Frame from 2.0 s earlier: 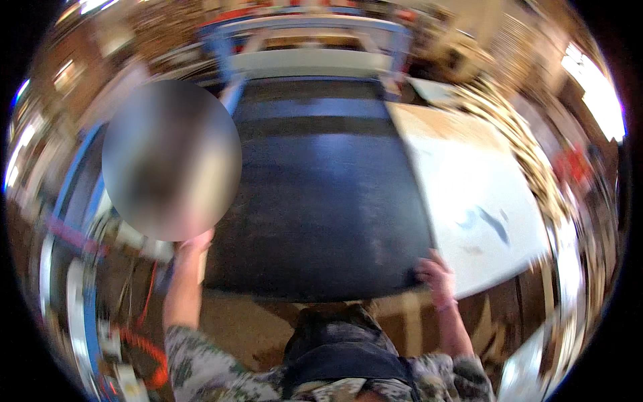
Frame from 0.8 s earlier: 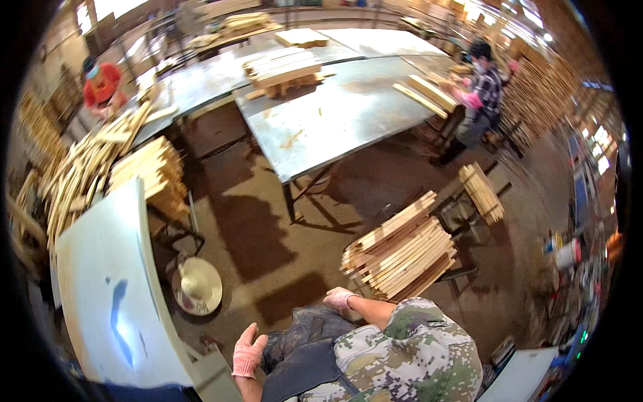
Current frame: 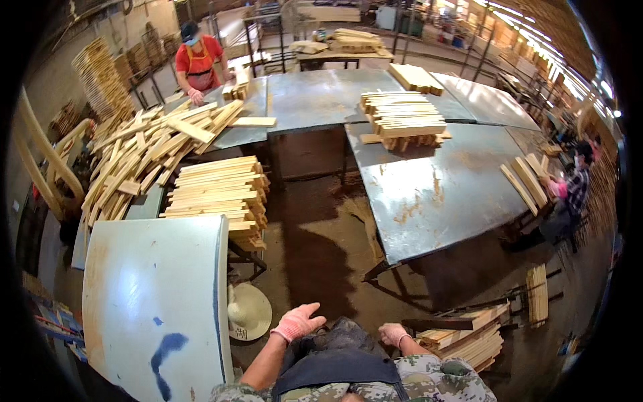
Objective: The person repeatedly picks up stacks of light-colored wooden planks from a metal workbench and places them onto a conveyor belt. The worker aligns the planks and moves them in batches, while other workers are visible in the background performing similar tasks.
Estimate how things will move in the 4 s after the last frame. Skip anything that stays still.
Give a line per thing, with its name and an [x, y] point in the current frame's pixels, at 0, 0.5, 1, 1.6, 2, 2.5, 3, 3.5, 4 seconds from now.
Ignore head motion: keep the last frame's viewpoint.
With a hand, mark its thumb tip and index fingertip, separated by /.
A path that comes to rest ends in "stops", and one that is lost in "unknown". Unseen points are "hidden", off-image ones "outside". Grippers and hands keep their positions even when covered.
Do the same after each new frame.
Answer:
left hand: [323, 320]/[315, 305] [310, 281]/[301, 273] [322, 230]/[312, 226] [292, 183]/[287, 186] [256, 181]/[250, 188] [256, 193]/[251, 202] [243, 223]/[239, 232] [228, 254]/[236, 259] [221, 247]/[226, 247]
right hand: [377, 331]/[380, 332] [365, 297]/[367, 299] [359, 246]/[362, 244] [351, 213]/[352, 210] [305, 172]/[307, 172] [300, 180]/[301, 185] [285, 165]/[285, 166] [244, 161]/[246, 165] [247, 166]/[249, 168]

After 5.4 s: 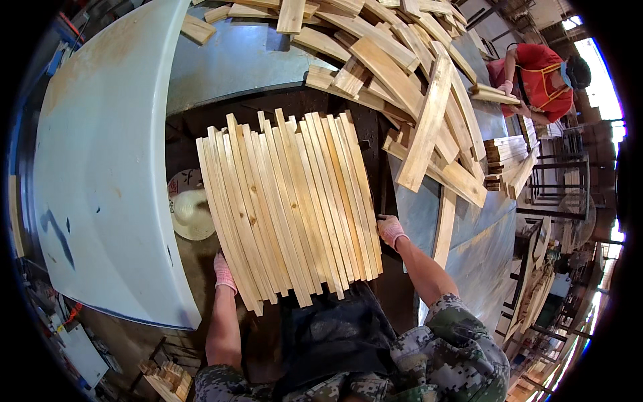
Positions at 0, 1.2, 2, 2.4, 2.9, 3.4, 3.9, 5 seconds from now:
stack of wooden planks on a metal rack: [289, 206] [290, 206] [314, 210] stops
left hand: [226, 246]/[236, 244] [214, 243]/[225, 239] [247, 297]/[240, 284] [320, 259]/[312, 244] [366, 253]/[362, 242] [478, 237]/[477, 219] [507, 193]/[516, 167] [503, 182]/[502, 159]
right hand: [375, 217]/[371, 217] [379, 224]/[382, 214] [345, 212]/[351, 199] [407, 260]/[410, 250] [412, 261]/[430, 246] [429, 276]/[425, 269] [420, 292]/[415, 287] [502, 187]/[495, 187]

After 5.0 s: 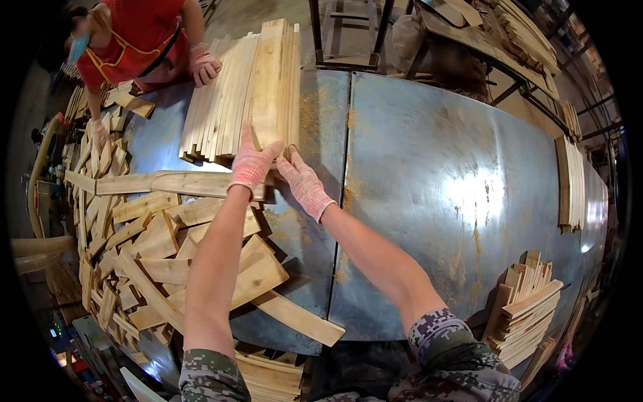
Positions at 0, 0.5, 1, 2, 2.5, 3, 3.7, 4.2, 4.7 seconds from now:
small bundle of wooden planks: [269, 85] [282, 86] [292, 151] [520, 294] [555, 329] [545, 320] [545, 315] [546, 320] [554, 306]
left hand: [279, 146]/[248, 130] [282, 139]/[283, 150] [281, 230]/[284, 225] [519, 295]/[515, 292] [527, 306]/[526, 283] [521, 309]/[519, 297] [522, 311]/[519, 296] [513, 309]/[510, 291] [392, 308]/[387, 314]
right hand: [279, 163]/[291, 150] [290, 151]/[302, 140] [289, 186]/[304, 166] [508, 334]/[531, 314] [539, 351]/[558, 337] [534, 341]/[551, 327] [539, 329]/[555, 316] [542, 325]/[557, 317] [533, 322]/[541, 301]

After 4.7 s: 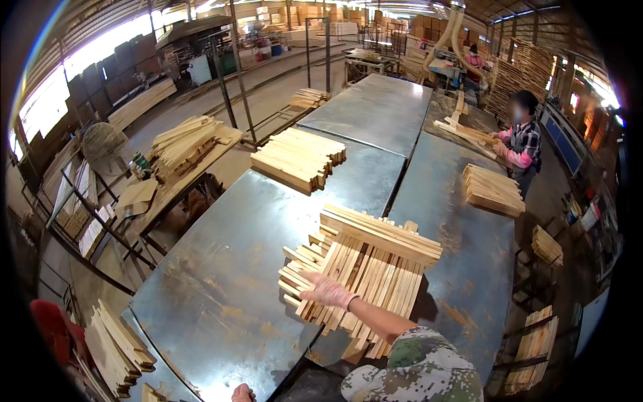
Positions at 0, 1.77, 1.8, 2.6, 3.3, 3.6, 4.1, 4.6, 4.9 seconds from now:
wide batch of wooden planks: [121, 346] [121, 346] [121, 346] [125, 341] [158, 340] [196, 350] [211, 356] [213, 351] [212, 389]
left hand: [243, 386]/[249, 392] [142, 392]/[142, 397] [141, 391]/[140, 397] [135, 375]/[135, 378] [174, 371]/[169, 373] [229, 391]/[223, 392] [210, 380]/[205, 386] [212, 380]/[200, 386] outside
right hand: [299, 296]/[300, 272] [171, 369]/[170, 358] [165, 368]/[165, 357] [139, 342]/[143, 331] [184, 325]/[192, 325] [238, 338]/[247, 340] [208, 327]/[226, 325] [218, 323]/[237, 326] [204, 357]/[219, 361]

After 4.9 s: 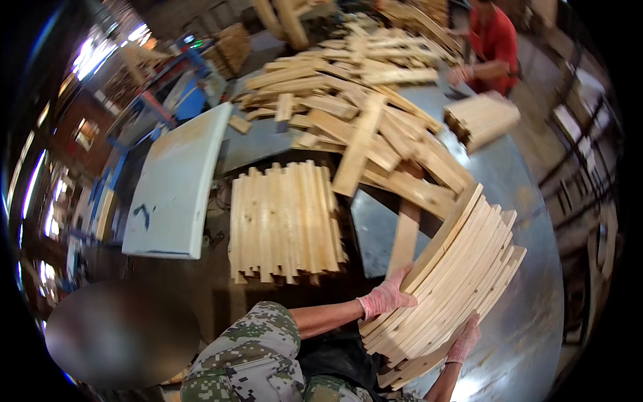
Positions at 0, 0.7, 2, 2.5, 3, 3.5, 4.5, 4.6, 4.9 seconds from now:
wide batch of wooden planks: [447, 286] [158, 237] [112, 212] [100, 210] [105, 209] [106, 205] hidden hidden hidden
left hand: [416, 301]/[412, 264] [173, 256]/[175, 241] [122, 208]/[120, 208] [112, 208]/[110, 206] [108, 208]/[104, 207] [115, 209]/[111, 201] [137, 276]/[146, 275] [147, 283]/[157, 282] [168, 292]/[180, 292]
right hand: [479, 313]/[465, 320] [223, 211]/[238, 219] [138, 204]/[144, 205] [116, 208]/[121, 210] [111, 207]/[119, 210] [107, 241]/[113, 243] [174, 323]/[181, 326] [177, 329]/[182, 331] [173, 331]/[173, 331]

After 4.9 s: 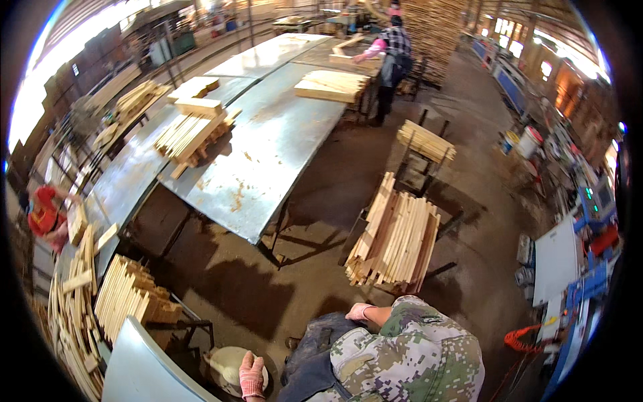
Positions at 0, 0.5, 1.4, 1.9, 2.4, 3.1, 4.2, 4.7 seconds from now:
left hand: [258, 361]/[249, 354] [237, 336]/[234, 329] [262, 326]/[262, 328] [262, 334]/[265, 337] [254, 346]/[260, 349] [260, 355]/[263, 358] [272, 363]/[277, 367] [283, 366]/[289, 366]
right hand: [342, 319]/[351, 319] [338, 323]/[346, 327] [343, 328]/[350, 330] [340, 317]/[346, 322] [335, 318]/[338, 322] [338, 324]/[343, 324] [338, 310]/[343, 316] [341, 304]/[345, 306]

